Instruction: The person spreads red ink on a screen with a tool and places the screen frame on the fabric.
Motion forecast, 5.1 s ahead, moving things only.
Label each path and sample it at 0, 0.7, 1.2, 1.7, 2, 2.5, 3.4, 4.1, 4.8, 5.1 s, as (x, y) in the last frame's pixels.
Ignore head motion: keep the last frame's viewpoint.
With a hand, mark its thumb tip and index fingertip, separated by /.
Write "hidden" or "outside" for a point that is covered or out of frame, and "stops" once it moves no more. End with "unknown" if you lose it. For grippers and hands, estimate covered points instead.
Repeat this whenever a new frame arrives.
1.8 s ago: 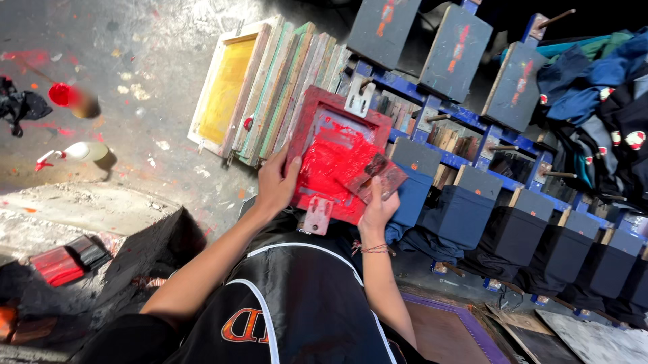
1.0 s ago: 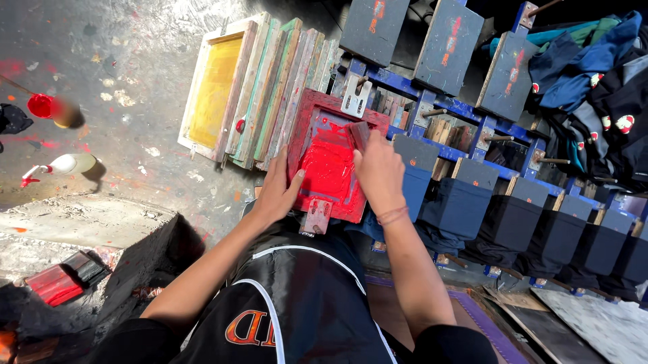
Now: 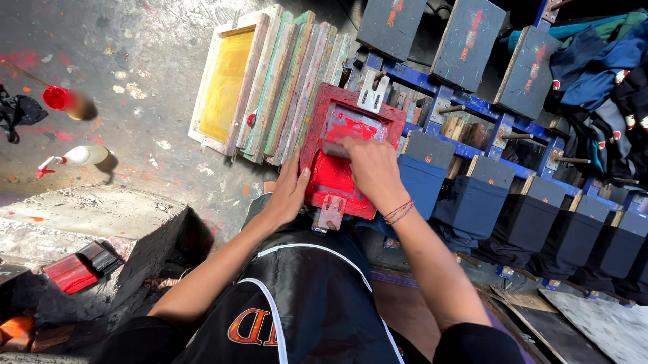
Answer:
red screen printing frame: (347, 152) (348, 153) (348, 149) (346, 147) (346, 147) (346, 151) (435, 179) stops
small wooden squeegee: (341, 150) (343, 162) (336, 193) (339, 181) (333, 192) (339, 193) (435, 212) (426, 222) (420, 215) (440, 183)
left hand: (306, 170)/(297, 148) (308, 173)/(298, 152) (306, 173)/(298, 150) (318, 181)/(297, 146) (329, 201)/(295, 142) (332, 202)/(296, 142) (441, 212)/(389, 165) (422, 225)/(382, 173) (419, 220)/(384, 170) (412, 210)/(384, 170)
right hand: (355, 163)/(349, 155) (356, 180)/(347, 160) (348, 208)/(336, 183) (351, 194)/(339, 175) (342, 211)/(333, 185) (365, 206)/(394, 171) (465, 208)/(463, 178) (451, 230)/(461, 190) (426, 224)/(421, 210) (437, 201)/(443, 192)

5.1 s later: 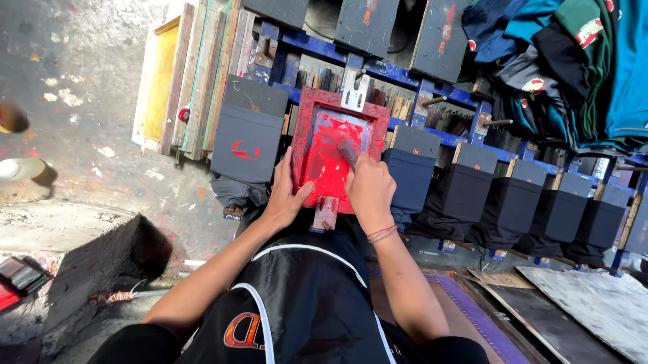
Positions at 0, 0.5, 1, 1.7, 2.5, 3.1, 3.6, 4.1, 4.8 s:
red screen printing frame: (337, 151) (338, 150) (340, 152) (340, 152) (361, 160) (427, 170) stops
small wooden squeegee: (350, 154) (368, 169) (330, 190) (339, 162) (356, 206) (428, 203) (424, 209) (422, 209) (417, 188)
left hand: (315, 183)/(289, 145) (311, 180)/(291, 146) (298, 173)/(291, 147) (318, 189)/(289, 146) (349, 217)/(303, 149) (431, 204)/(381, 162) (424, 217)/(378, 166) (419, 213)/(376, 165) (418, 219)/(375, 164)
right hand: (353, 174)/(358, 165) (355, 182)/(374, 173) (342, 184)/(329, 183) (352, 179)/(339, 156) (394, 214)/(399, 167) (455, 195)/(454, 168) (456, 213)/(455, 175) (409, 235)/(430, 192) (425, 195)/(418, 185)

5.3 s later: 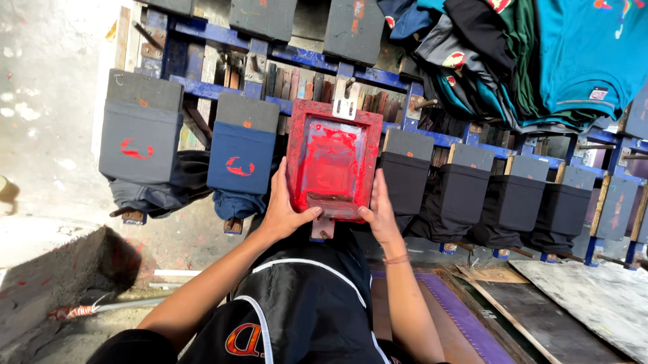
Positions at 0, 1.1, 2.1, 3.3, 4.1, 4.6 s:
red screen printing frame: (333, 160) (418, 176) (420, 173) (487, 199) (494, 191) (454, 191)
small wooden squeegee: (330, 202) (419, 213) (413, 208) (492, 234) (499, 230) (468, 228)
left hand: (322, 214)/(283, 156) (417, 219)/(372, 173) (410, 218)/(369, 169) (492, 238)/(442, 190) (504, 236)/(453, 189) (473, 227)/(409, 188)
right hand: (356, 206)/(380, 168) (447, 213)/(448, 179) (425, 217)/(413, 205) (505, 235)/(509, 203) (509, 232)/(513, 196) (480, 221)/(470, 184)

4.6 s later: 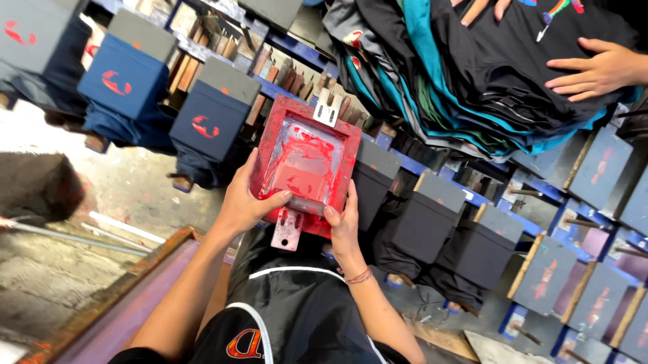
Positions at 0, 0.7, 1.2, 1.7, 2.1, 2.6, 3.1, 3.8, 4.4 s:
red screen printing frame: (307, 164) (282, 147) (282, 149) stops
small wooden squeegee: (301, 203) (267, 184) (285, 163) (285, 160) (278, 173) (277, 168) (285, 149) (269, 175) (284, 147)
left hand: (295, 197)/(259, 145) (252, 180)/(237, 132) (243, 161)/(240, 133) (242, 161)/(239, 132) (242, 161)/(239, 132) (240, 160)/(238, 133) stops
right hand: (323, 205)/(351, 176) (243, 205)/(302, 154) (289, 176)/(293, 163) (288, 174)/(295, 165) (277, 188)/(284, 176) (278, 182)/(284, 172) (288, 164)/(292, 152) (281, 195)/(274, 168) (292, 165)/(289, 146)

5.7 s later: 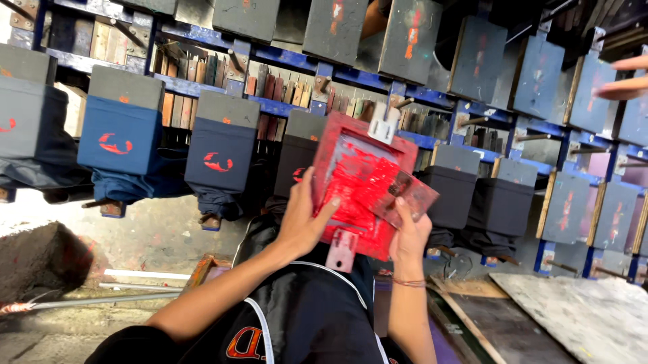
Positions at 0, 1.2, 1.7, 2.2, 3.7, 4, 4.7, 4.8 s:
red screen printing frame: (360, 184) (397, 173) (394, 170) (394, 169) (396, 169) (394, 170) (467, 194) (470, 191)
small wooden squeegee: (405, 199) (443, 171) (414, 177) (418, 168) (387, 207) (392, 210) (471, 229) (477, 224)
left hand: (338, 201)/(311, 166) (377, 195)/(348, 166) (375, 194)/(348, 164) (368, 192)/(347, 165) (381, 211)/(343, 172) (388, 219)/(344, 169) (477, 227)/(420, 187) (485, 225)/(424, 187)
right hand: (395, 194)/(403, 192) (432, 178)/(440, 176) (411, 191)/(424, 183) (410, 181)/(421, 174) (399, 219)/(386, 200) (392, 237)/(424, 180) (496, 228)/(489, 199) (502, 222)/(494, 197)

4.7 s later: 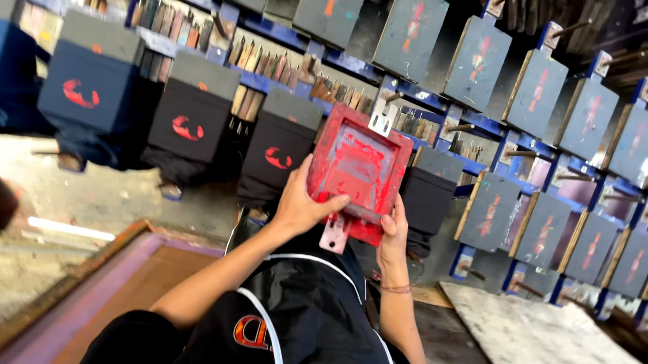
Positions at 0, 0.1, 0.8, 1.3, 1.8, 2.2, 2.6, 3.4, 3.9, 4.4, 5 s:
red screen printing frame: (357, 170) (364, 169) (370, 167) (371, 162) (370, 161) (369, 163) (430, 197) (446, 194) stops
small wooden squeegee: (356, 210) (367, 207) (362, 208) (363, 192) (360, 187) (360, 205) (422, 233) (439, 231) (441, 231) (430, 227) (444, 234)
left hand: (346, 203)/(307, 155) (357, 202)/(314, 156) (354, 213)/(319, 159) (347, 204)/(318, 157) (350, 210)/(319, 156) (349, 215)/(318, 156) (423, 236)/(380, 181) (440, 238)/(398, 186) (434, 237)/(395, 185) (432, 230)/(396, 183) (435, 239)/(396, 185)
right hand: (382, 213)/(394, 185) (395, 209)/(403, 184) (387, 219)/(407, 183) (371, 204)/(366, 193) (371, 197)/(360, 183) (366, 225)/(408, 181) (453, 232)/(460, 207) (468, 236)/(474, 202) (427, 248)/(459, 210) (444, 237)/(432, 228) (435, 253)/(474, 200)

